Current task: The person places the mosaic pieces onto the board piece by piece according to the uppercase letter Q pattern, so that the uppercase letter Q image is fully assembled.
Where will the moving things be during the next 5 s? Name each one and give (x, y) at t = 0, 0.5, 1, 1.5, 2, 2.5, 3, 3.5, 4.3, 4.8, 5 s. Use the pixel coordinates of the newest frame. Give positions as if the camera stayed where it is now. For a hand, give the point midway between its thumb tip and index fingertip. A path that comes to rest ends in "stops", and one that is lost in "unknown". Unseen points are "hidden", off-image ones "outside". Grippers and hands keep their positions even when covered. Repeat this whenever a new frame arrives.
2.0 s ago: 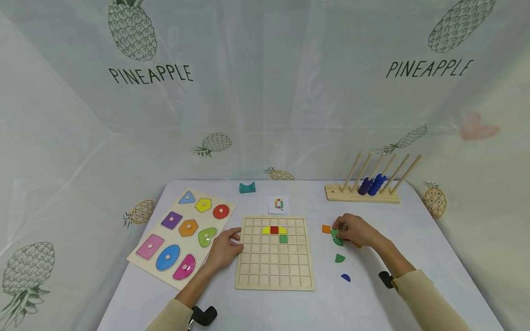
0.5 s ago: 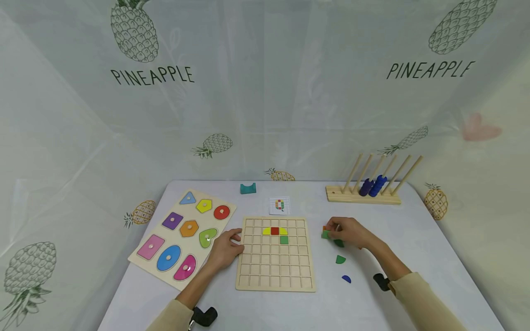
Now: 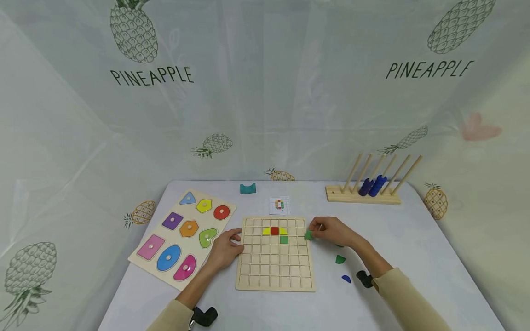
green square tile: (309, 235) (292, 239) (285, 246) stops
right hand: (314, 236) (296, 240) (288, 247) (287, 250) (287, 251) (287, 251) (288, 251) (297, 247) (327, 232) stops

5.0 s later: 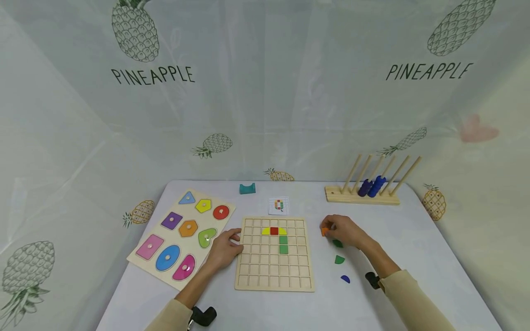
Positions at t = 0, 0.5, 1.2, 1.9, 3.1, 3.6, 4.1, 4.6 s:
orange square tile: (325, 231) (319, 230) (303, 227) (281, 227) (265, 239) stops
right hand: (327, 233) (321, 232) (304, 228) (280, 228) (264, 240) stops

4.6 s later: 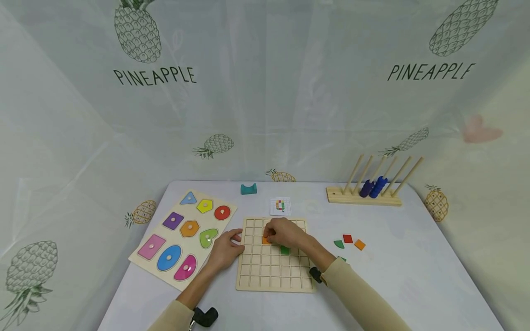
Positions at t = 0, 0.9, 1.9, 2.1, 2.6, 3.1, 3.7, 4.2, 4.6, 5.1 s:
orange square tile: (359, 245) (359, 245) (359, 245) (359, 245) (359, 245) (358, 244) (357, 244) (354, 242) (342, 238) (321, 232)
right hand: (267, 242) (299, 232) (348, 232) (357, 238) (365, 248) (362, 247) (360, 248) (358, 245) (345, 240) (323, 233)

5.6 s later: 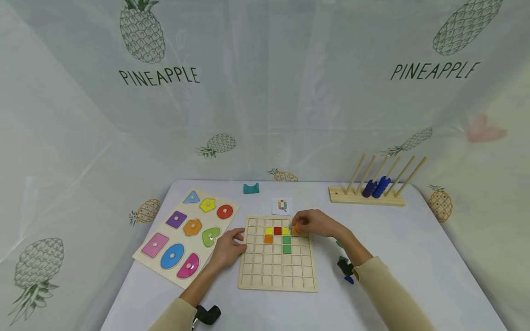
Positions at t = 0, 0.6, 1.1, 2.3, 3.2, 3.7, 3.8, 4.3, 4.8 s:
orange square tile: (296, 229) (273, 240) (268, 245) stops
right hand: (297, 230) (274, 241) (268, 247) (265, 251) (274, 244) (303, 239) (311, 238) (338, 239) (344, 245)

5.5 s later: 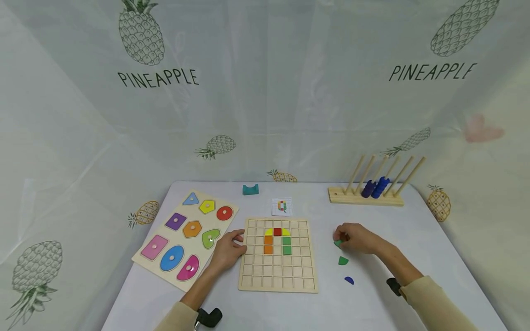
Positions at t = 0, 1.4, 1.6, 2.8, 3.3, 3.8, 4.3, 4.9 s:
green quarter-circle tile: (338, 244) (300, 236) (289, 239) (267, 258) stops
right hand: (342, 246) (303, 239) (293, 240) (267, 260) (267, 261) (268, 261) (270, 259) (308, 248)

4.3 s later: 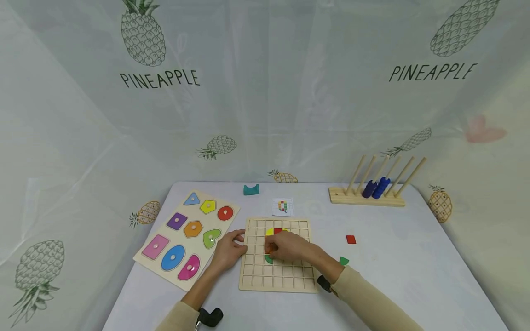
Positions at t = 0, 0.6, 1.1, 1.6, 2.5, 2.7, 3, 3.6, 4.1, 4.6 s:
red square tile: (351, 239) hidden hidden hidden (350, 239) (349, 238) (349, 238) (329, 235) (299, 239) (280, 251)
right hand: (270, 259) (308, 248) (341, 259) (345, 265) (354, 242) (353, 242) (352, 241) (331, 237) (301, 239) (281, 252)

